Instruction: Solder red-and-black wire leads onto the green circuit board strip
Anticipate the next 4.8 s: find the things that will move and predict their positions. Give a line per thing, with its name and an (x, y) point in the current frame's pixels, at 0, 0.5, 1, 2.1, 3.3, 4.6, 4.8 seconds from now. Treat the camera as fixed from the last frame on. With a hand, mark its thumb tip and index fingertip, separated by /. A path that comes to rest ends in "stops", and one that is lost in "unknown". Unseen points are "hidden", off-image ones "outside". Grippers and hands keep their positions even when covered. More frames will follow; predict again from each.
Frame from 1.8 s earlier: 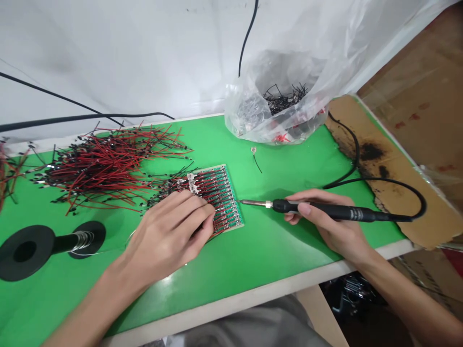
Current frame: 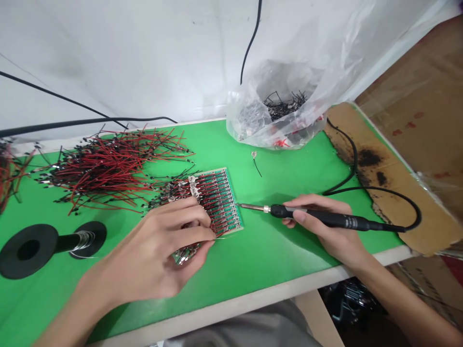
left hand: (208, 238)/(217, 244) (205, 202)/(209, 198) (199, 198)/(207, 193) (216, 215)/(224, 198) (219, 215)/(223, 210) stops

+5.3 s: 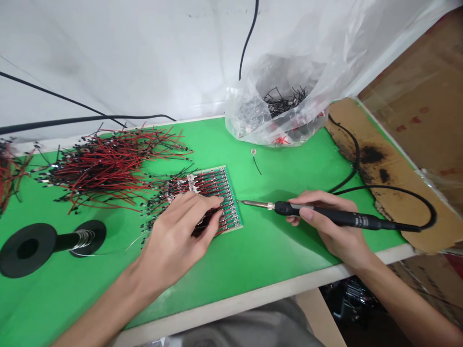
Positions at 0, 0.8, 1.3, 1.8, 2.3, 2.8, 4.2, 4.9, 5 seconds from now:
black soldering iron: (314, 213) (313, 216) (313, 217) (312, 216) (312, 218) (317, 228) (308, 270) (323, 228) (320, 224)
left hand: (218, 216)/(226, 206) (210, 223)/(214, 223) (213, 221)/(219, 216) (214, 220)/(220, 214) (215, 221)/(220, 215) (215, 221)/(221, 214) (213, 223)/(217, 221) (214, 218)/(217, 219) (216, 218)/(219, 218)
right hand: (297, 211)/(290, 204) (295, 215)/(291, 211) (295, 216)/(291, 211) (294, 216)/(290, 211) (294, 216)/(290, 212) (292, 225)/(291, 222) (285, 257)/(275, 247) (300, 225)/(296, 219) (299, 220)/(293, 215)

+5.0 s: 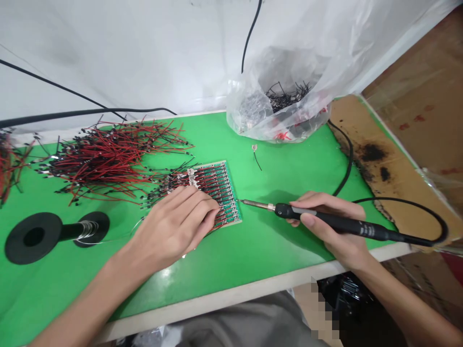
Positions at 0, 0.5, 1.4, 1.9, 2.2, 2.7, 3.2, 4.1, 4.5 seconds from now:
black soldering iron: (318, 219) (315, 220) (314, 245) (327, 230) (345, 224) (339, 223) (323, 220) (316, 221) (315, 221)
left hand: (215, 212)/(218, 211) (215, 214)/(218, 209) (217, 214)/(219, 210) (212, 218)/(213, 218) (235, 164)/(241, 161) (261, 154)/(256, 159) (201, 201)/(222, 193) (216, 210)/(223, 191) (219, 211)/(225, 190)
right hand: (298, 215)/(292, 210) (293, 216)/(288, 212) (292, 236)/(285, 226) (301, 224)/(299, 219) (322, 221)/(318, 213) (322, 221)/(311, 211) (301, 217)/(295, 208) (292, 218)/(289, 211) (291, 219)/(288, 212)

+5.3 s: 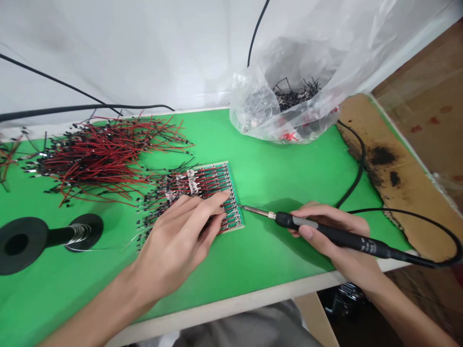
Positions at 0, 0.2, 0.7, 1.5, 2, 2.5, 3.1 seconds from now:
left hand: (221, 217)/(228, 196) (222, 219)/(229, 197) (221, 219)/(230, 197) (222, 218)/(229, 197) (221, 218)/(228, 197) (221, 216)/(228, 195) (222, 217)/(225, 208)

